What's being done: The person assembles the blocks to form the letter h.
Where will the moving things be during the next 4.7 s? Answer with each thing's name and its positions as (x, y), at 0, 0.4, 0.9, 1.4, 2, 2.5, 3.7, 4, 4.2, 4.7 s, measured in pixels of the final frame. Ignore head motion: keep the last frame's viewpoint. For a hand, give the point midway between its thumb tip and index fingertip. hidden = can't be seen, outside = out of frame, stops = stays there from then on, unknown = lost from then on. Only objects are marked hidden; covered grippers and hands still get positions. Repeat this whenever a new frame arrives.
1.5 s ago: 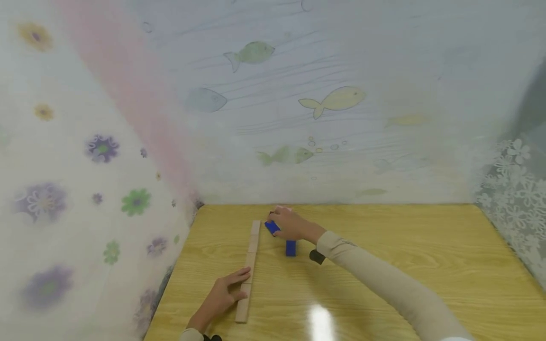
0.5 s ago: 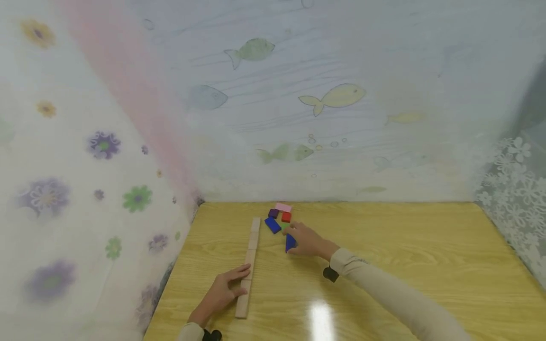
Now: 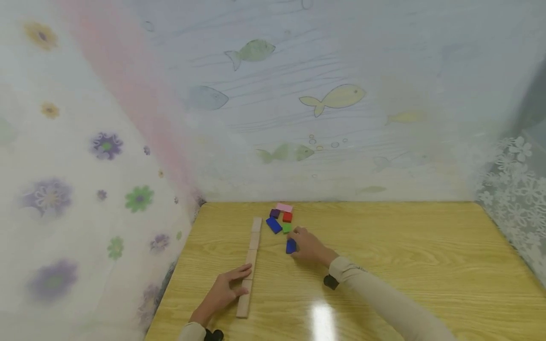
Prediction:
blue rectangular block: (291, 245) (291, 246) (291, 249) (292, 256) (291, 271) (289, 281) (284, 305) stops
right hand: (286, 247) (287, 248) (289, 251) (289, 260) (289, 275) (286, 286) (279, 310) stops

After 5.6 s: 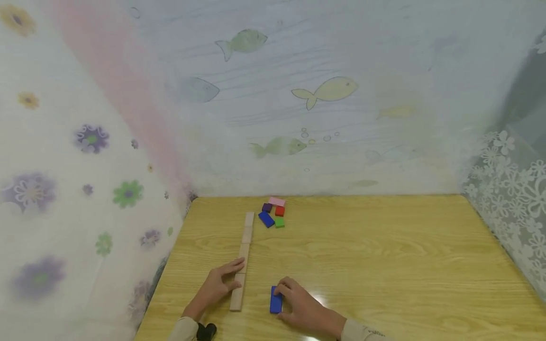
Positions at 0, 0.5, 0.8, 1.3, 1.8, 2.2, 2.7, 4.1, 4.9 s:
right hand: (272, 305) (272, 305) (271, 300) (272, 278) (274, 264) (271, 254) (268, 246) (263, 219) (261, 220)

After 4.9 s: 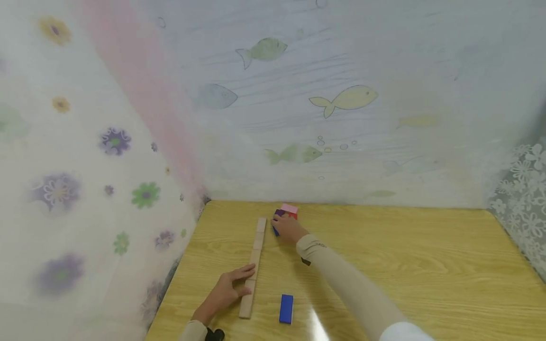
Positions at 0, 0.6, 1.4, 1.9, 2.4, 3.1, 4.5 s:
blue rectangular block: (276, 229) (279, 232) (284, 227) (290, 232) (294, 237) (292, 249) (290, 267)
right hand: (273, 227) (274, 231) (279, 225) (283, 232) (288, 236) (286, 247) (284, 268)

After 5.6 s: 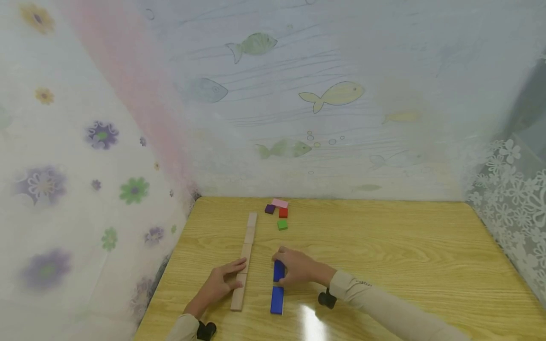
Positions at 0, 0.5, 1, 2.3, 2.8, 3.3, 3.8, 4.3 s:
right hand: (273, 272) (273, 274) (272, 276) (272, 278) (270, 284) (270, 284) (270, 278) (272, 265)

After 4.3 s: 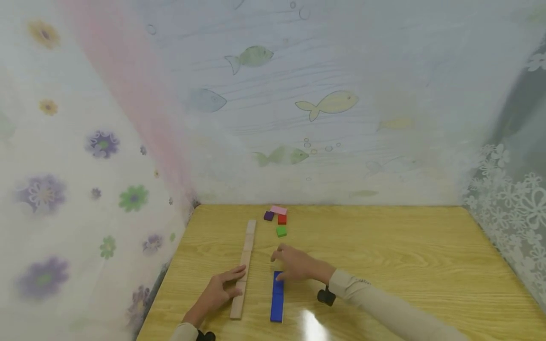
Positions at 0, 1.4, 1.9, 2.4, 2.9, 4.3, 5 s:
right hand: (271, 271) (273, 231) (273, 219) (272, 212) (273, 209) (274, 212) (278, 220)

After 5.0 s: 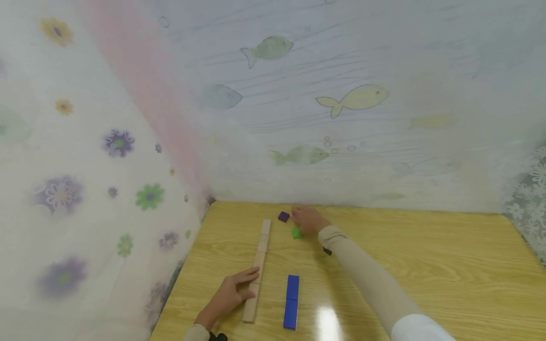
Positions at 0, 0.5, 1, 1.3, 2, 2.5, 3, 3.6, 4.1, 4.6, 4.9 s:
pink rectangular block: (294, 217) (294, 219) (295, 222) (297, 220) (303, 219) (302, 223) (301, 229) (298, 236) (297, 246) (295, 254) (295, 259)
right hand: (294, 221) (293, 222) (290, 224) (293, 218) (298, 217) (296, 223) (296, 228) (294, 236) (292, 245) (290, 252) (291, 257)

